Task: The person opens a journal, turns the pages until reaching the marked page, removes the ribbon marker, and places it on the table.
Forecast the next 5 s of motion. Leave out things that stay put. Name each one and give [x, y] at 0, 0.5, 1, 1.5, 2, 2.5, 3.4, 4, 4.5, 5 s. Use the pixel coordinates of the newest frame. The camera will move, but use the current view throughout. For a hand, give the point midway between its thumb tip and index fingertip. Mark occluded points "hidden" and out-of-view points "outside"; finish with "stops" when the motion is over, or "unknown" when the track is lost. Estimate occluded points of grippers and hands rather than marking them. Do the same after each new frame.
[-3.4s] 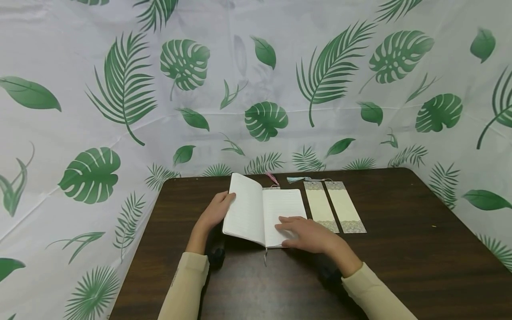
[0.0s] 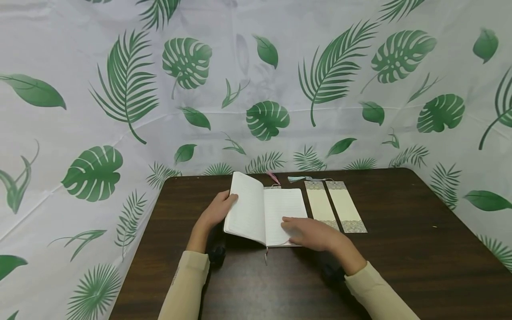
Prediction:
right hand: [288, 232] [293, 215] [282, 211] [265, 234] [279, 231] [284, 234] [292, 220] [276, 209] [257, 238] [280, 216]

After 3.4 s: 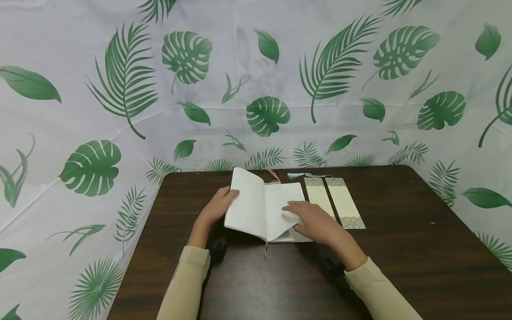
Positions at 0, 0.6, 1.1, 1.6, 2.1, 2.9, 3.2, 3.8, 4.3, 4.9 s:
cream bookmark with pink tassel: hidden [276, 210] [276, 210] [276, 210] [275, 210] [278, 205] [300, 198] [349, 192] [370, 198] [367, 201]
right hand: [292, 217] [276, 205] [257, 234] [280, 212] [288, 211] [289, 197] [311, 189] [361, 184] [383, 191] [382, 194]

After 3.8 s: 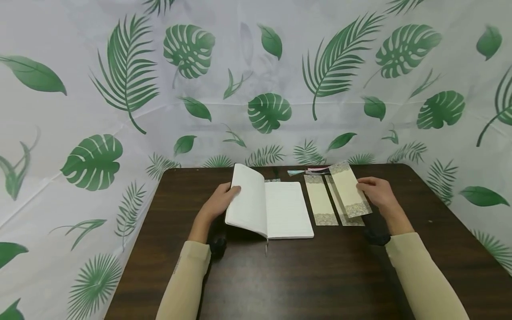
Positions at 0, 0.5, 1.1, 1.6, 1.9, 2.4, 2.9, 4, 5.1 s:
cream bookmark with pink tassel: [349, 189] [369, 195] stops
right hand: [360, 182] [382, 189] [381, 192] [332, 188] [292, 206] [276, 229] [282, 226] [297, 209] [266, 220]

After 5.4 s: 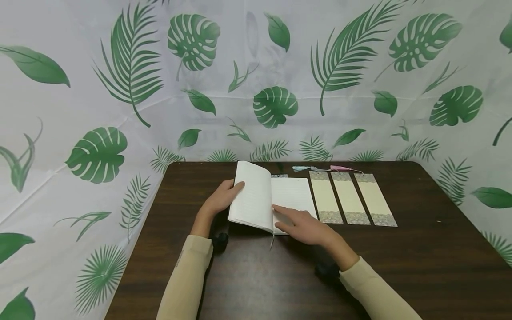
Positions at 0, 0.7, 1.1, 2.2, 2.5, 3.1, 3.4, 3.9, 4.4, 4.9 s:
left hand: [248, 184] [247, 185] [246, 184] [246, 181] [240, 172] [247, 184] [244, 186] [242, 187] [244, 188] [244, 176]
right hand: [276, 214] [289, 219] [289, 220] [301, 190] [284, 198] [269, 215] [279, 211] [289, 220] [296, 217] [301, 194]

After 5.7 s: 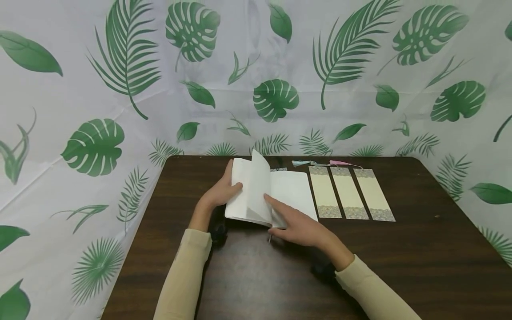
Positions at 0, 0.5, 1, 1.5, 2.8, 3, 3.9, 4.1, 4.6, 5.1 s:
right hand: [269, 212] [264, 222] [273, 217] [286, 218] [308, 190] [297, 194] [270, 214] [268, 217] [270, 214] [291, 181]

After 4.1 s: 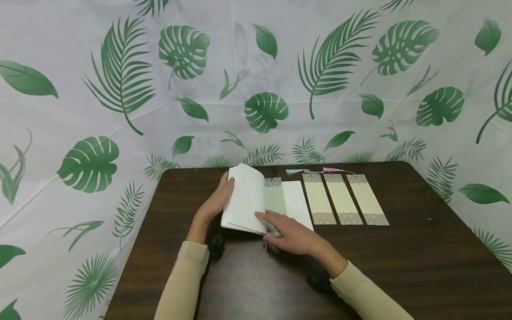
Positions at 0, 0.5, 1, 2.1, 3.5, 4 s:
pale green bookmark: [275, 202] [275, 202] [275, 204] [294, 197] [384, 194] [395, 195]
right hand: [262, 225] [264, 222] [285, 188] [301, 185] [396, 185] [408, 187]

